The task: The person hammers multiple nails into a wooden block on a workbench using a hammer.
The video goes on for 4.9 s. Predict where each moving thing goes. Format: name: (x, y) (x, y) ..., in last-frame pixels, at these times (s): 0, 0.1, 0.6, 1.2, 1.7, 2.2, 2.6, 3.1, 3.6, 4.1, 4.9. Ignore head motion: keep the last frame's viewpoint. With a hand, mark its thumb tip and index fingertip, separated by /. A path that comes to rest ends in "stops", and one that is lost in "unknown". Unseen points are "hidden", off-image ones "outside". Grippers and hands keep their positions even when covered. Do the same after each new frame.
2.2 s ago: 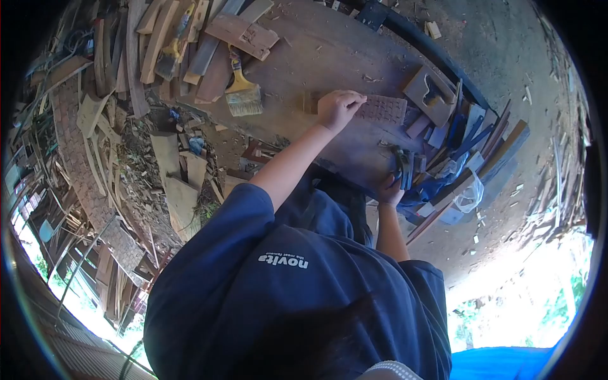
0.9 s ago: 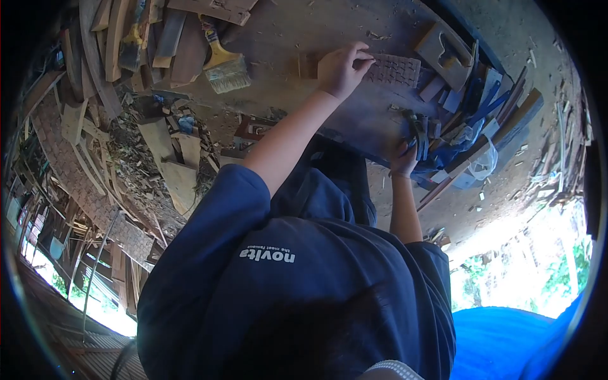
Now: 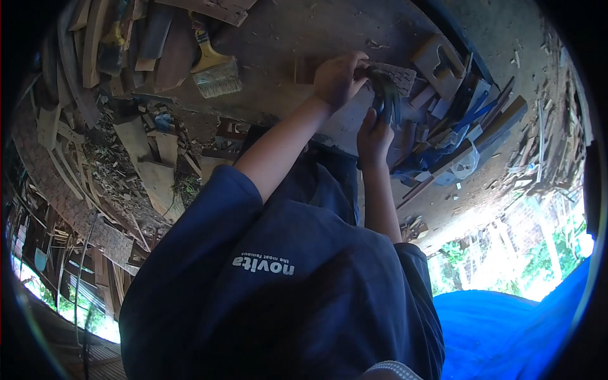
metal claw hammer: (385, 95) (389, 99) (388, 101) (409, 153) (401, 151) (406, 151) (404, 151) (403, 151) (403, 146) (397, 143) (386, 134)
small metal nail: hidden hidden hidden hidden hidden hidden hidden hidden (364, 91) (335, 117) (364, 87)
left hand: (369, 71)/(364, 57) (370, 72)/(365, 57) (369, 73)/(364, 55) (381, 73)/(380, 63) (417, 85)/(425, 86) (445, 79)/(447, 76) (447, 79)/(449, 80) (454, 84)/(451, 82) (364, 92)/(364, 88) (335, 119)/(333, 116) (363, 87)/(359, 79)
right hand: (370, 109)/(380, 99) (374, 111)/(385, 99) (378, 111)/(391, 98) (401, 163)/(402, 161) (397, 164)/(402, 162) (400, 163)/(404, 163) (398, 163)/(401, 164) (395, 163)/(400, 161) (395, 161)/(401, 159) (389, 157)/(395, 158) (382, 155)/(384, 152)

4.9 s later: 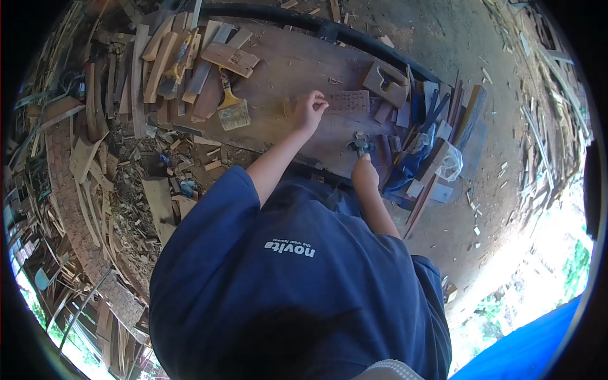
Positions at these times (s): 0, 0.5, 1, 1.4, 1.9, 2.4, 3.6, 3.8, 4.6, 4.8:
metal claw hammer: (360, 145) (361, 145) (360, 146) (361, 146) (357, 117) (347, 112) (375, 155) stops
left hand: (326, 104)/(322, 98) (329, 95)/(321, 94) (330, 95)/(321, 96) (332, 99)/(326, 99) (331, 99)/(322, 97) (330, 100)/(322, 98) (345, 74)/(346, 67) (358, 78)/(363, 73) (389, 79)/(388, 76) (389, 82)/(388, 78)
right hand: (361, 164)/(364, 163) (361, 165)/(364, 164) (362, 165)/(365, 163) (361, 164)/(365, 162) (357, 131)/(360, 126) (345, 127)/(351, 118) (371, 162)/(372, 164) stops

